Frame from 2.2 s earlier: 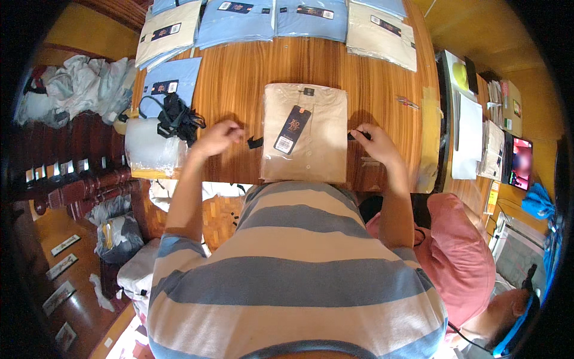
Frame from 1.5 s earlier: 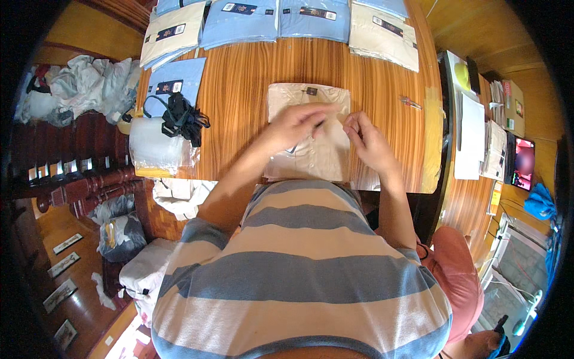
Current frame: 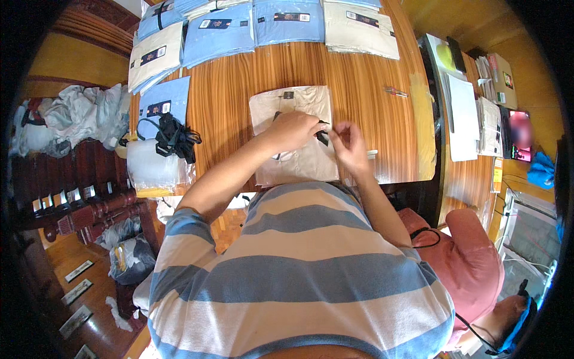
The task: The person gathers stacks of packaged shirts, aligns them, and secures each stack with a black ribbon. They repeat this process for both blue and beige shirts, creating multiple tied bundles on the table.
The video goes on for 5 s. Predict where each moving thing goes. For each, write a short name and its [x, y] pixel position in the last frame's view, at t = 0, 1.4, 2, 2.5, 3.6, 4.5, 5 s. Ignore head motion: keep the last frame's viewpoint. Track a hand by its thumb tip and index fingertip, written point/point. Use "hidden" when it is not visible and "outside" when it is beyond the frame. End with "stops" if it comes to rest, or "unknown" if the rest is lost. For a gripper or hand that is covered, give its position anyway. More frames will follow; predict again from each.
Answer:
stack of packaged beige shirts: [294, 136] [297, 130] [299, 125] [307, 123] [313, 127] [305, 127] [304, 128]
black ribbon: [322, 136] [301, 126] [304, 121] [305, 110] [311, 117] [311, 103] [314, 110]
left hand: [321, 130]/[309, 132] [295, 119]/[289, 121] [300, 113]/[295, 114] [293, 103]/[280, 106] [296, 125]/[300, 113] [304, 113]/[309, 105] [316, 113]/[315, 110]
right hand: [330, 135]/[332, 127] [328, 134]/[332, 110] [325, 73]/[335, 71] [322, 119]/[341, 124] [307, 125]/[313, 114] [308, 107]/[319, 105] [323, 115]/[331, 112]

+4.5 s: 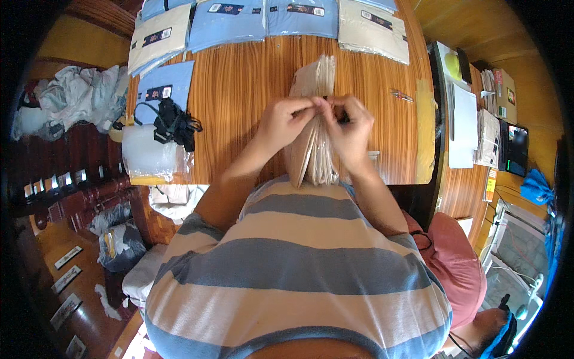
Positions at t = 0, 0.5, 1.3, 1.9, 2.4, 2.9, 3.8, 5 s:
stack of packaged beige shirts: [313, 124] [313, 126] [316, 125] [321, 126] [312, 122] [308, 110] [307, 115] [306, 119]
black ribbon: [323, 101] [326, 108] [326, 115] [319, 115] [319, 109] [315, 101] [311, 104] [316, 110]
left hand: [315, 110]/[320, 102] [327, 111]/[326, 107] [320, 115]/[324, 109] [313, 117]/[317, 102] [320, 106]/[312, 108] [316, 82]/[307, 85] [303, 110]/[306, 110] [307, 118]/[310, 117]
right hand: [320, 105]/[332, 103] [336, 115]/[343, 112] [332, 102]/[324, 100] [329, 114]/[336, 113] [329, 105]/[333, 100] [314, 137]/[314, 123] [320, 120]/[325, 115] [329, 118]/[332, 123]

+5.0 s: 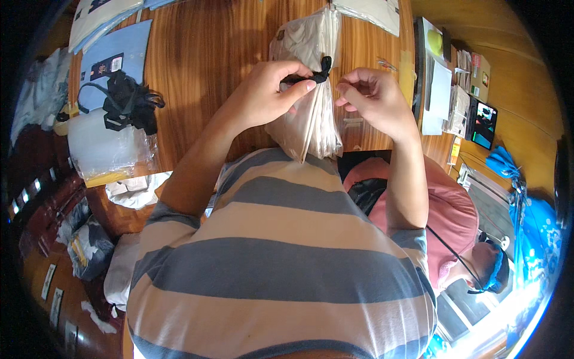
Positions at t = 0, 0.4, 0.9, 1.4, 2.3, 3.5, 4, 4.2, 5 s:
stack of packaged beige shirts: [308, 85] [305, 83] [305, 82] [302, 81] [283, 79] [309, 81] [303, 80] [302, 81] [270, 79]
black ribbon: [320, 76] [321, 75] [320, 75] [317, 75] [278, 68] [328, 75] [323, 76] [325, 77] [263, 72]
small red thread snips: [387, 65] [387, 65] [387, 65] [387, 65] [379, 64] [328, 97] [318, 99] [318, 101] [306, 97]
left hand: [311, 85]/[310, 83] [311, 82]/[307, 79] [308, 82]/[307, 81] [303, 80]/[303, 83] [270, 89]/[268, 95] [309, 98]/[310, 103] [308, 102]/[308, 108] [310, 103]/[309, 109] [217, 111]/[220, 91]
right hand: [338, 87]/[337, 92] [329, 90]/[334, 91] [332, 94]/[327, 84] [329, 89]/[330, 83] [372, 65]/[382, 59] [337, 94]/[334, 118] [322, 94]/[323, 116] [320, 94]/[321, 114] [315, 79]/[294, 109]

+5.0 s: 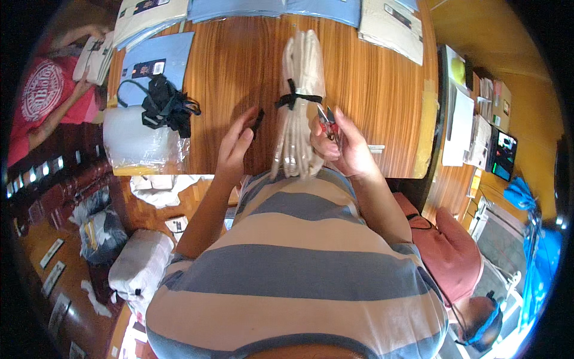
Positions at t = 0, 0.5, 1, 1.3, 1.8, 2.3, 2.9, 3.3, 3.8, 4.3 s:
stack of packaged beige shirts: [300, 104] [270, 98] [278, 109] [283, 109] [280, 110] [280, 110] [292, 92] [298, 108] stops
black ribbon: [294, 97] [264, 95] [280, 103] [285, 104] [286, 104] [286, 104] [302, 83] [308, 110] [307, 111] [316, 110]
small red thread snips: [329, 124] [370, 106] [374, 110] stops
left hand: [249, 129]/[254, 110] [249, 133]/[231, 111] [233, 110]/[223, 102] [234, 101]/[223, 90] [268, 114]/[255, 87] [266, 108]/[257, 82] [214, 117]/[231, 93] [256, 109]/[263, 107] [231, 134]/[237, 134] [266, 194]/[295, 186]
right hand: [339, 108]/[318, 134] [361, 101]/[379, 95] [320, 68]/[310, 69] [323, 77]/[330, 65] [286, 105]/[290, 75] [286, 102]/[291, 74] [352, 110]/[350, 93] [344, 113]/[341, 109] [344, 116]/[343, 110] [346, 112]/[347, 113]

